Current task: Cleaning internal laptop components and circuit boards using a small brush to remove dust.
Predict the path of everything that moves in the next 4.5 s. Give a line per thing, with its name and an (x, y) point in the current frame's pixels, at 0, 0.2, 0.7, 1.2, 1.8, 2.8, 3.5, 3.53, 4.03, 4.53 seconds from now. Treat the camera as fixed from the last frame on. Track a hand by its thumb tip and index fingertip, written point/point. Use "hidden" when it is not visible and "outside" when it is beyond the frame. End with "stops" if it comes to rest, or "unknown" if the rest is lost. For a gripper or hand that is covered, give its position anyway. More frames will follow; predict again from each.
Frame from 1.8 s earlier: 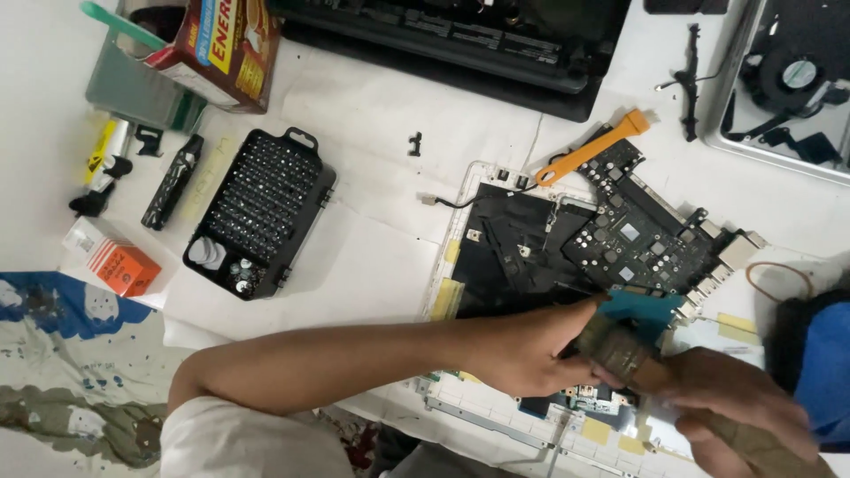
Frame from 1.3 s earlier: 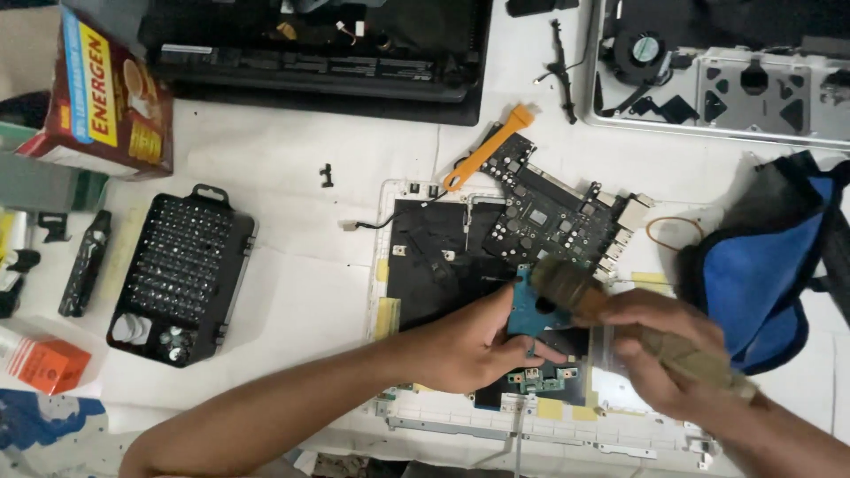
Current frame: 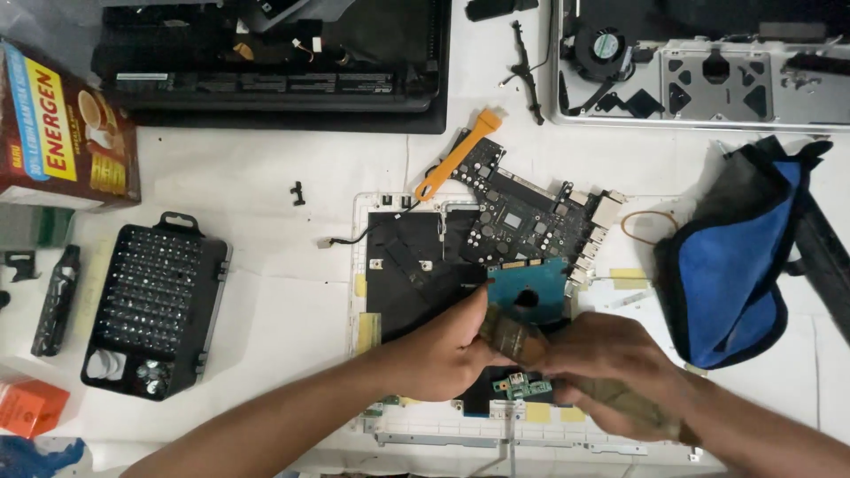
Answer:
wooden-handled paintbrush: (574, 377) (617, 336) (609, 357) (601, 372) (668, 315) (653, 335) (645, 335) stops
left hand: (512, 333)/(537, 295) (514, 327)/(535, 272) (498, 307)/(517, 273) (497, 305)/(499, 265) (505, 316)/(520, 260) (504, 310)/(530, 267) (504, 311)/(532, 274) (505, 310)/(533, 273) (505, 313)/(532, 265) (505, 312)/(534, 273)
right hand: (553, 364)/(537, 356) (574, 351)/(571, 334) (563, 368)/(555, 361) (572, 368)/(560, 356) (651, 325)/(629, 314) (626, 335)/(608, 317) (622, 342)/(606, 321) (622, 342)/(605, 323) (618, 341)/(607, 321) (616, 339)/(599, 325)

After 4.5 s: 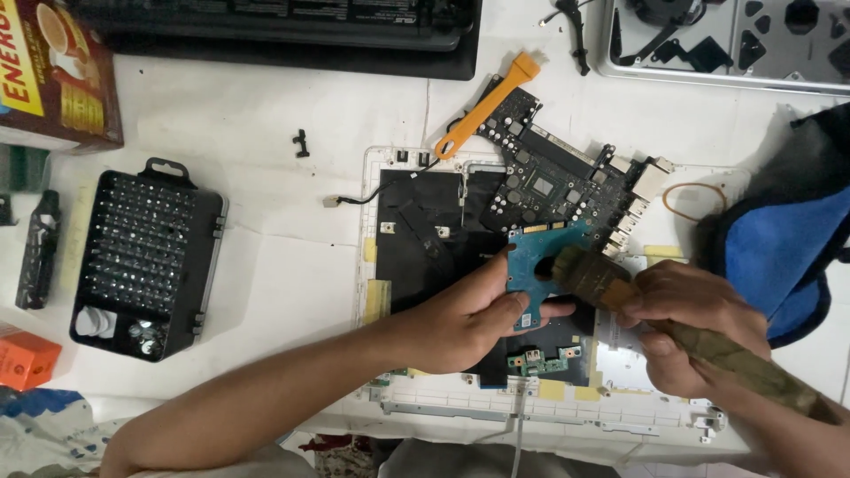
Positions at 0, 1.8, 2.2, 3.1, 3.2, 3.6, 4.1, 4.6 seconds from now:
wooden-handled paintbrush: (684, 332) (700, 345) (683, 355) (660, 331) (656, 322) (656, 343) (702, 309) (667, 309)
blue hard drive circuit board: (538, 272) (470, 275) (508, 292) stops
left hand: (531, 294)/(563, 251) (442, 219)/(505, 301) (512, 258)/(565, 257) (530, 303)/(569, 277) (533, 301)/(573, 284) (532, 299)/(568, 267) (534, 301)/(573, 292) (530, 299)/(562, 270)
right hand: (653, 331)/(631, 313) (678, 368)/(664, 340) (652, 361)/(632, 335) (621, 331)/(606, 336) (616, 328)/(605, 336) (623, 350)/(595, 345) (687, 324)/(649, 317) (652, 326)/(626, 310)

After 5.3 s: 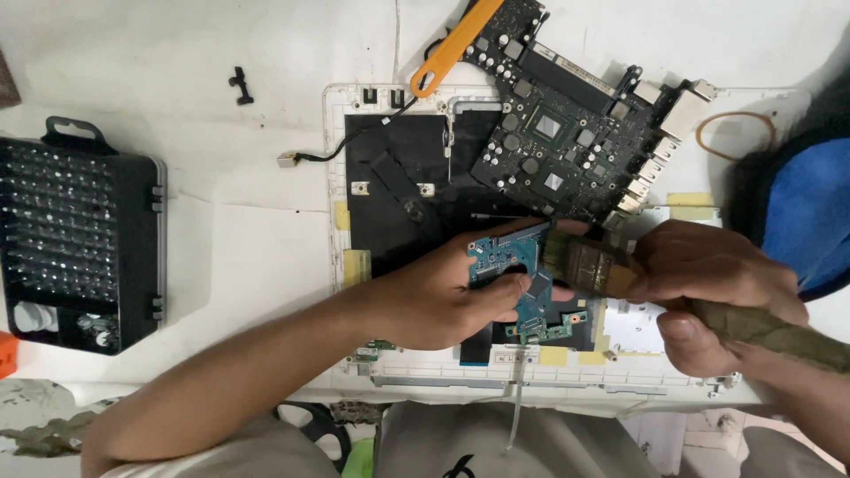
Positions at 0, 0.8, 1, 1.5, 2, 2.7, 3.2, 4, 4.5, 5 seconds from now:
wooden-handled paintbrush: (697, 307) (700, 307) (764, 273) (654, 205) (638, 196) stops
left hand: (534, 275)/(565, 224) (536, 276)/(578, 233) (536, 268)/(584, 231) (536, 265)/(585, 227) stops
right hand: (672, 315)/(637, 288) (694, 325)/(654, 293) (761, 272)/(727, 276) (623, 222)/(692, 249) (619, 208)/(663, 184) (561, 346)/(571, 315) (564, 346)/(570, 315) (566, 347)/(571, 314) (567, 345)/(572, 317) (565, 346)/(572, 322)

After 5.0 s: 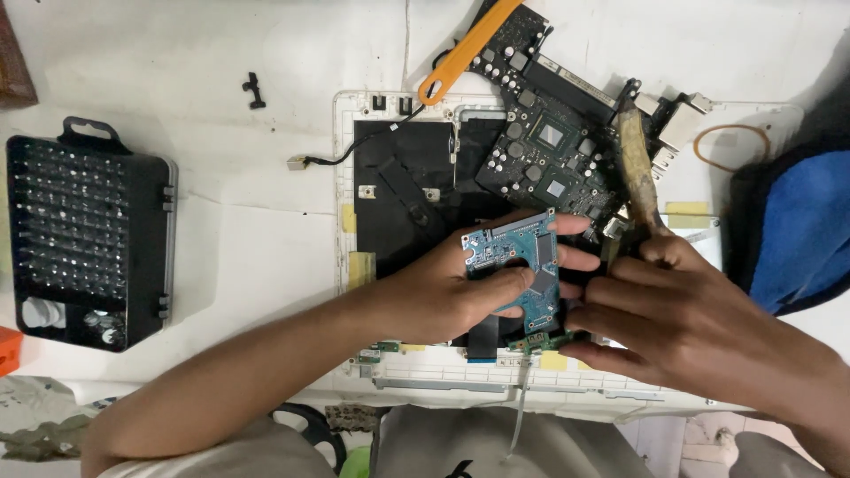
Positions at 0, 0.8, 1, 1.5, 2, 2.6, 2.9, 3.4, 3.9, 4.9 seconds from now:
small green USB board with ribbon cable: (545, 341) (580, 315) (586, 315) (577, 305) (576, 317) (571, 302) (576, 304) (573, 300) (583, 292) (584, 307)
left hand: (538, 265)/(586, 228) (544, 273)/(585, 234) (539, 269)/(585, 229) (540, 279)/(577, 223) (542, 278)/(581, 235) (546, 275)/(585, 223) (547, 272)/(587, 220) (544, 271)/(578, 222) (543, 275)/(573, 233) (552, 301)/(593, 232)
right hand: (568, 348)/(575, 325) (629, 332)/(620, 303) (628, 324)/(614, 296) (605, 296)/(571, 256) (600, 299)/(579, 270) (596, 295)/(605, 276) (602, 297)/(603, 283) (600, 297)/(603, 295) (610, 285)/(621, 281) (603, 298)/(605, 280)

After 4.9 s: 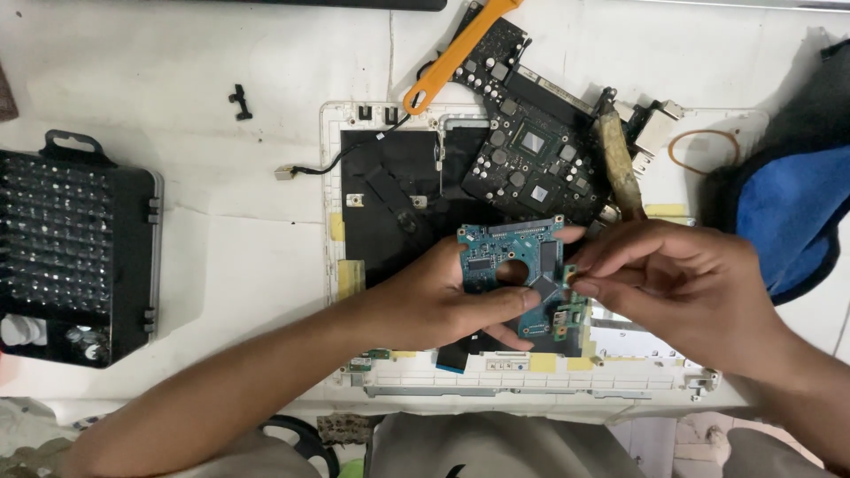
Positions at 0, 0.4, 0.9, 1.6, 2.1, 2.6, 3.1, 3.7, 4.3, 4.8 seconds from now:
small green USB board with ribbon cable: (570, 305) (578, 306) (576, 309) (573, 300) (578, 286) (587, 278) (591, 271) (590, 271) (595, 265) (595, 264)
left hand: (538, 300)/(576, 232) (543, 302)/(583, 251) (541, 302)/(578, 253) (546, 298)/(579, 247) (546, 299)/(578, 248) (541, 300)/(543, 287) (543, 306)/(566, 281) (544, 308)/(574, 277) (543, 311)/(536, 315) (543, 311)/(541, 311)
right hand: (588, 295)/(588, 278) (589, 297)/(592, 276) (592, 302)/(592, 281) (586, 311)/(577, 273) (589, 299)/(583, 266) (603, 287)/(595, 252) (608, 280)/(602, 246) (607, 279)/(603, 246) (612, 272)/(609, 240) (609, 273)/(611, 242)

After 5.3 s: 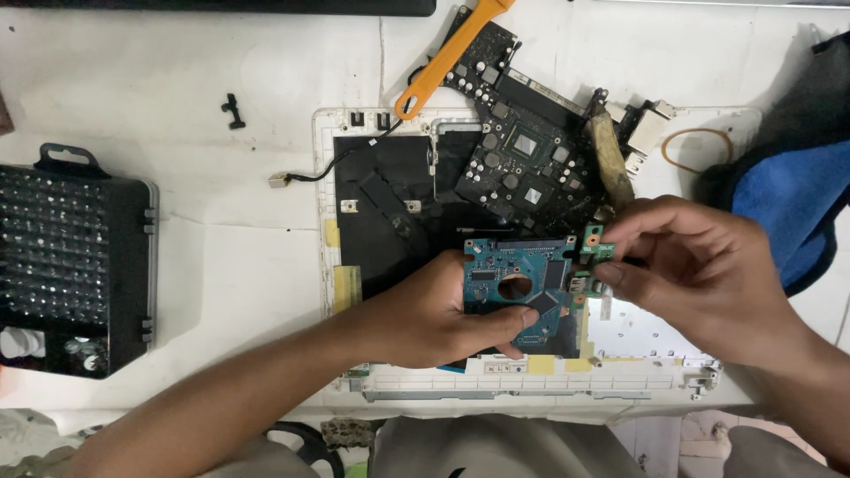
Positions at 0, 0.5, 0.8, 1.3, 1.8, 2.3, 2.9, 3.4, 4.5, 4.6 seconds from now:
small green USB board with ribbon cable: (590, 267) (590, 268) (591, 272) (594, 281) (597, 283) (596, 279) (589, 283) (584, 283) (605, 273) (613, 270)
left hand: (539, 314)/(545, 314) (538, 318)/(536, 319) (538, 318)/(547, 313) (536, 319)/(558, 308) (534, 322)/(585, 285) (533, 326)/(542, 328) (534, 326)/(526, 328) (535, 324)/(530, 327) (535, 327)/(503, 321) (536, 323)/(568, 306)
right hand: (605, 275)/(604, 242) (606, 275)/(603, 243) (607, 276)/(599, 248) (608, 273)/(592, 249) (611, 273)/(595, 251) (611, 273)/(598, 250) (606, 285)/(599, 254) (605, 286)/(595, 257) (628, 262)/(608, 249) (633, 256)/(618, 245)

